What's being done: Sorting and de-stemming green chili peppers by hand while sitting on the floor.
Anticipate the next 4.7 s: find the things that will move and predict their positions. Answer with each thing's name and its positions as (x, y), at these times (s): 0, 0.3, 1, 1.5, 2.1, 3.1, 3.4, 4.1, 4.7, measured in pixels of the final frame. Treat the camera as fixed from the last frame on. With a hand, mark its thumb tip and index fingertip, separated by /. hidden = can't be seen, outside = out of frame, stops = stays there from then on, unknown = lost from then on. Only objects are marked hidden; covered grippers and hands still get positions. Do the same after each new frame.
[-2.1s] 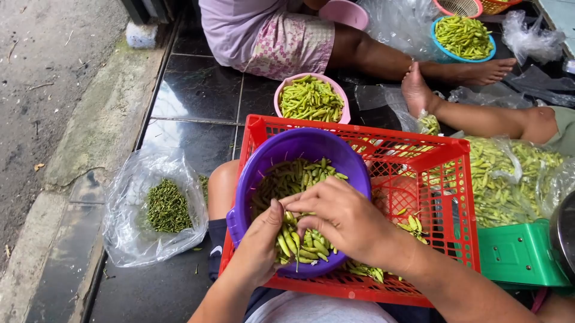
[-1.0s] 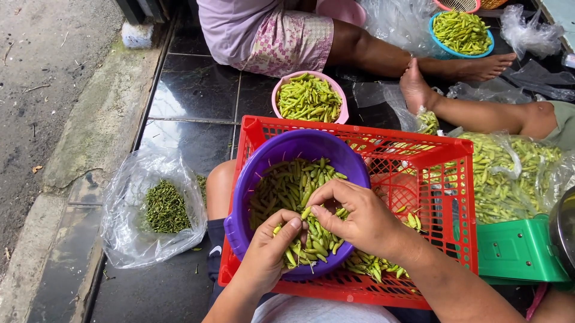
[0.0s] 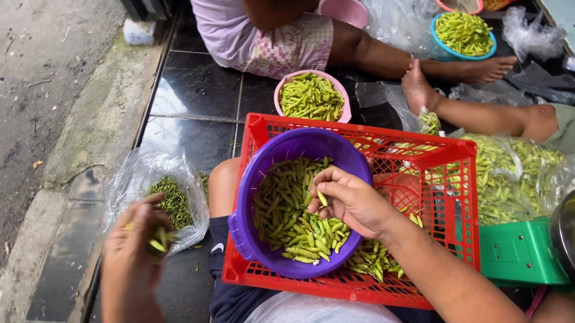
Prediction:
handful of green chili peppers: (158, 240) (270, 237) (297, 249) (283, 244) (283, 243) (295, 247) (289, 257) (296, 249) (294, 260)
left hand: (148, 208)/(164, 198) (267, 207)/(295, 193) (303, 218)/(311, 232) (284, 214)/(297, 219) (281, 218)/(303, 206) (300, 221)/(296, 227) (295, 225)/(295, 235) (305, 221)/(306, 232) (312, 244)/(319, 253)
right hand: (319, 188)/(318, 185) (314, 199)/(308, 197) (312, 220)/(308, 216) (330, 193)/(325, 187) (298, 228)/(296, 225) (314, 222)/(313, 221) (332, 201)/(329, 197) (315, 216)/(311, 209) (317, 219)/(304, 209)

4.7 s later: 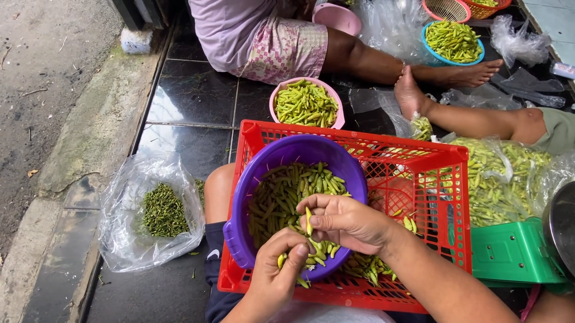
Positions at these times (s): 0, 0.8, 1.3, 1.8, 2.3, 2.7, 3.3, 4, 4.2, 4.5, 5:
handful of green chili peppers: (287, 263) (177, 236) (291, 239) (297, 242) (288, 226) (290, 230) (288, 227) (280, 225) (283, 234) (280, 235) (273, 235)
left hand: (305, 246)/(312, 255) (164, 201)/(179, 213) (288, 200)/(304, 208) (303, 209)/(305, 222) (307, 216)/(308, 210) (311, 221)/(314, 225) (312, 222)/(312, 216) (301, 218)/(303, 217) (305, 231)/(306, 232) (302, 229)/(304, 230) (292, 224)/(291, 230)
right hand: (310, 222)/(298, 212) (308, 207)/(303, 192) (300, 225)/(294, 220) (307, 214)/(313, 206) (313, 209)/(311, 202) (315, 210)/(315, 198) (313, 211)/(313, 197) (311, 212)/(309, 201) (313, 222)/(307, 215) (317, 210)/(309, 210) (310, 225)/(307, 225)

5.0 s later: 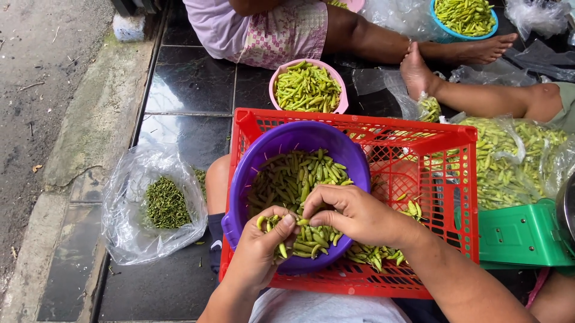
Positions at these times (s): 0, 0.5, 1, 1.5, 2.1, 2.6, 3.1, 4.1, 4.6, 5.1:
handful of green chili peppers: (273, 229) (270, 250) (234, 234) (213, 228) (275, 227) (277, 228) (278, 235) (292, 233) (278, 225) (276, 230)
left hand: (293, 217)/(293, 223) (298, 255)/(293, 259) (264, 235)/(259, 245) (243, 223)/(243, 225) (299, 220)/(298, 221) (296, 218)/(296, 215) (298, 224)/(299, 225) (306, 230)/(294, 242) (292, 212)/(299, 217) (294, 221)/(295, 227)
right hand: (311, 219)/(308, 219) (315, 247)/(307, 251) (312, 223)/(303, 213) (318, 241)/(317, 243) (302, 213)/(302, 210) (300, 208)/(301, 206) (300, 211)/(301, 207) (299, 223)/(299, 219) (299, 209)/(299, 205) (299, 212)/(300, 212)

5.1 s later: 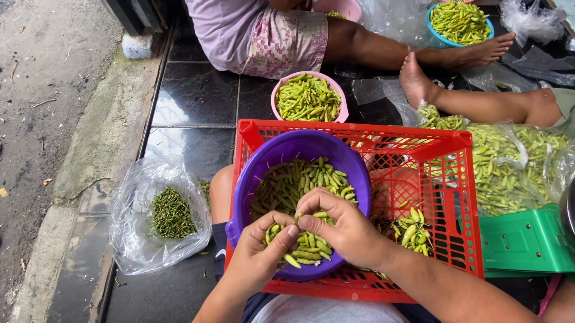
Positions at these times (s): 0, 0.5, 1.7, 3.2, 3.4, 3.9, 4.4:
handful of green chili peppers: (278, 238) (140, 213) (180, 235) (279, 229) (280, 230) (277, 229) (135, 219)
left hand: (295, 228)/(296, 235) (162, 205)/(157, 197) (197, 226)/(197, 219) (294, 222)/(293, 234) (298, 221)/(301, 229) (294, 217)/(295, 225) (143, 208)/(144, 197)
right hand: (299, 220)/(301, 219) (289, 241)/(285, 236) (297, 226)/(287, 203) (304, 218)/(301, 217) (306, 209)/(305, 208) (303, 236)/(292, 226) (303, 211)/(303, 209)

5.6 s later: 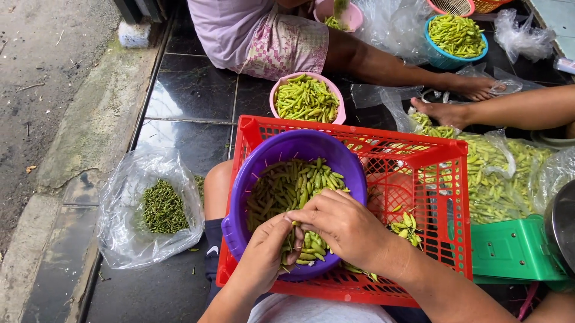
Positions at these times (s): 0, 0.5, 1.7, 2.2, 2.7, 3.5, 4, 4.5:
handful of green chili peppers: (289, 244) (289, 238) (282, 246) (309, 253) (347, 268) (366, 275) (354, 265) (330, 246)
left hand: (291, 218)/(299, 237) (300, 224)/(305, 227) (280, 213)/(303, 228) (299, 211)/(323, 242) (348, 225)/(365, 260) (375, 237)/(385, 225) (358, 230)/(373, 255) (353, 242)/(346, 244)
right hand: (308, 222)/(287, 213) (310, 219)/(307, 213) (315, 224)/(309, 220) (319, 238)/(312, 232) (361, 257)/(362, 256) (406, 255)/(394, 237) (373, 254)/(371, 252) (362, 234)/(345, 233)

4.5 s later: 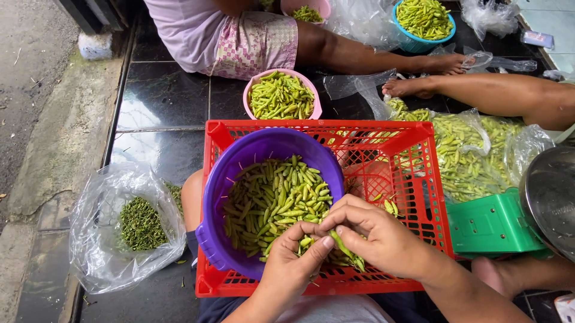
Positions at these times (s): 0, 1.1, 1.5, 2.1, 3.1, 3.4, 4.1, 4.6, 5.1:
handful of green chili peppers: (308, 245) (152, 257) (276, 232) (289, 240) hidden hidden hidden hidden hidden
left hand: (330, 239)/(324, 241) (137, 222)/(154, 208) (263, 200)/(286, 193) (283, 210)/(300, 222) (278, 238)/(286, 248) (241, 241)/(248, 245) (90, 237)/(112, 220) (174, 255)/(216, 205) (247, 215)/(275, 197)
right hand: (337, 230)/(319, 232) (296, 228)/(285, 209) (286, 222)/(280, 213) (292, 216)/(285, 213) (294, 202)/(292, 196) (293, 181)/(289, 172) (290, 241)/(293, 241) (202, 256)/(202, 243) (258, 235)/(263, 237)

